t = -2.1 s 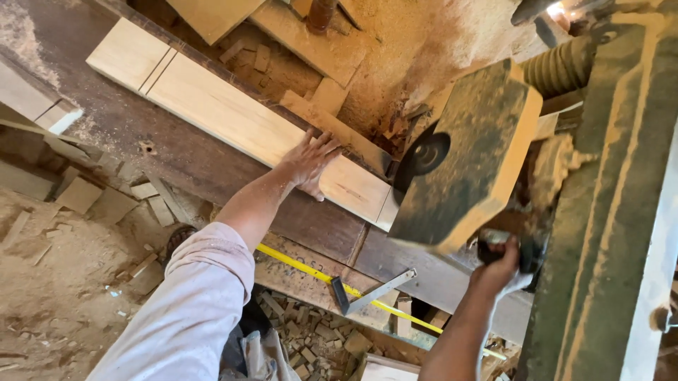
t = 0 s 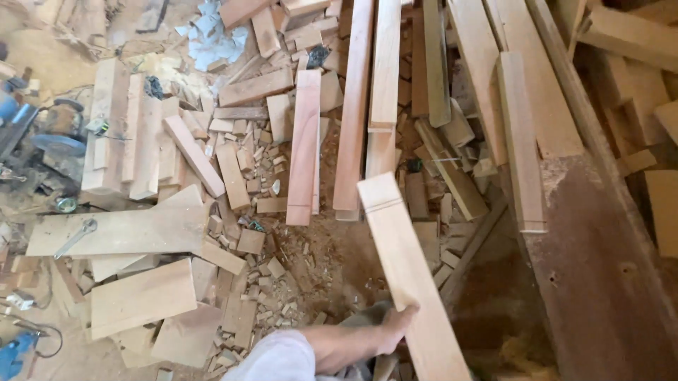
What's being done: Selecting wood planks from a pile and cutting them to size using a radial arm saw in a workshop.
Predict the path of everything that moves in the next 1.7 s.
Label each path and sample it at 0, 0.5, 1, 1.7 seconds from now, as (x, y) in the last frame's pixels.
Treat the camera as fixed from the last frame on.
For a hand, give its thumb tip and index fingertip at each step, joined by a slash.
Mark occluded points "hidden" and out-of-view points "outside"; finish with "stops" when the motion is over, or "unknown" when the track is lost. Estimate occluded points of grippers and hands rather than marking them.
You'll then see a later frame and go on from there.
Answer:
pale wood plank with cut grooves: (417, 298) (350, 281) (318, 157) (292, 136)
left hand: (416, 306)/(418, 313) (342, 288)/(333, 297) (302, 155)/(303, 171) (262, 201)/(264, 206)

